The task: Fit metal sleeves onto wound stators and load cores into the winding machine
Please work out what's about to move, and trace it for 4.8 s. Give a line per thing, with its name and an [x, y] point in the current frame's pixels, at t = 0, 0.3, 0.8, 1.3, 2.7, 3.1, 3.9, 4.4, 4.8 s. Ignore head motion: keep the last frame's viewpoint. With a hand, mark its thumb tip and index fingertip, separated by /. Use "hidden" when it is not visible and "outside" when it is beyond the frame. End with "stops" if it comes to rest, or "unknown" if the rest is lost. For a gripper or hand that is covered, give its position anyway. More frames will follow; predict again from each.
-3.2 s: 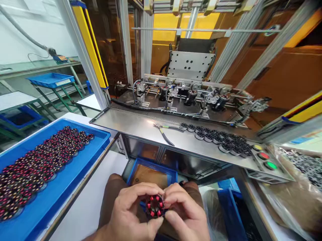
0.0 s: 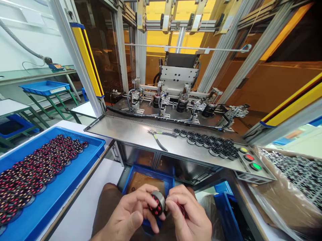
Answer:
wound stator with red coils: [157, 203] [156, 206] [156, 206] [157, 210] [159, 206] [161, 196] [158, 213] [164, 201] [161, 191]
left hand: [140, 218]/[156, 209] outside/[141, 199] [157, 234]/[153, 201] [156, 220]/[151, 207] [137, 224]/[146, 186] [160, 216]/[159, 194] [148, 185]/[164, 202] [160, 216]/[152, 187] [159, 208]/[155, 191]
right hand: [170, 201]/[168, 208] [169, 209]/[166, 213] [169, 210]/[167, 216] [168, 203]/[166, 214] [175, 203]/[169, 207] [179, 200]/[174, 205] [177, 204]/[174, 213] [179, 194]/[178, 204] [175, 195]/[175, 211]

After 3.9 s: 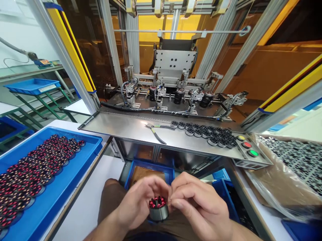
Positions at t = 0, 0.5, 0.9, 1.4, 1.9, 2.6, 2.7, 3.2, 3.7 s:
wound stator with red coils: [158, 208] [164, 195] [160, 186] [157, 184] [165, 195] [161, 194] [161, 193] [161, 213] [148, 208]
left hand: [146, 181]/[163, 196] [160, 210]/[151, 182] [159, 202]/[154, 186] [157, 200]/[152, 184] [169, 219]/[164, 182] [165, 205]/[166, 184] [161, 199]/[167, 183] [159, 220]/[176, 203] [148, 218]/[155, 201]
right hand: [177, 198]/[174, 207] [179, 188]/[178, 198] [175, 188]/[175, 204] [172, 195]/[159, 205] [165, 202]/[168, 187] [179, 193]/[180, 201] [190, 192]/[185, 193] [178, 202]/[176, 208] [166, 209]/[165, 218]

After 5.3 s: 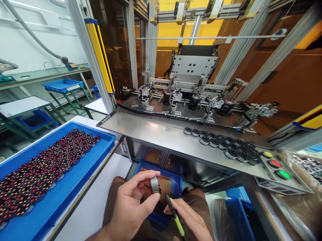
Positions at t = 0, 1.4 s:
green-handled wire cutters: [175, 216] [170, 211]
left hand: [158, 192]/[156, 175] [153, 193]/[157, 187]
right hand: [176, 232]/[169, 201] [175, 223]/[164, 200]

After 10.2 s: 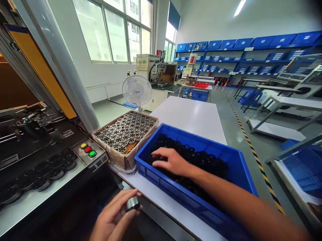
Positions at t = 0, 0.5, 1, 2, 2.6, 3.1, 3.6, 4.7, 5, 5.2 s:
silver metal stator core: [132, 204] [110, 217] [125, 224] [120, 227] [100, 229] outside outside stops
black plastic end cap: [134, 208] [115, 214] [127, 222] [122, 226] [114, 226] hidden hidden hidden hidden hidden
black plastic end cap: hidden [165, 151] [137, 221] [135, 222] [120, 213] hidden hidden hidden hidden hidden
silver metal stator core: hidden hidden hidden hidden hidden hidden [119, 151] [130, 212] [130, 217] [127, 217]
left hand: [133, 209]/[138, 193] [128, 222]/[126, 196] outside/[140, 203] outside/[137, 207] [112, 236]/[117, 197] outside [121, 152]/[118, 150] [139, 239]/[132, 200] stops
right hand: [150, 168]/[150, 162] [162, 153]/[163, 154] [146, 210]/[135, 211] [139, 230]/[133, 214] [143, 213]/[138, 196] unknown

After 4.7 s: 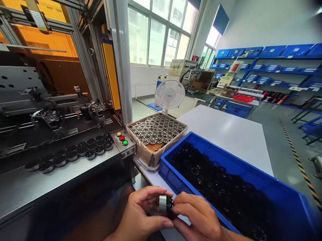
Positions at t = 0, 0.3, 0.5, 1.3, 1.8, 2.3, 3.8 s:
silver metal stator core: [163, 205] [164, 209] [162, 208] [154, 188] [151, 201] [161, 208] [161, 217]
black plastic end cap: [170, 207] [170, 211] [168, 209] [155, 194] [146, 201] [156, 208] [156, 215]
black plastic end cap: hidden hidden hidden hidden [197, 168] [167, 209] [168, 219]
left hand: [172, 232]/[165, 195] [173, 233]/[168, 198] [173, 233]/[167, 197] [154, 193]/[160, 181] [159, 216]/[160, 189] [173, 234]/[168, 196] outside/[170, 204]
right hand: [175, 215]/[173, 220] [178, 210]/[172, 204] [175, 215]/[171, 200] [189, 168]/[189, 164] [194, 167]/[195, 168] [175, 217]/[172, 223] [174, 226]/[168, 207]

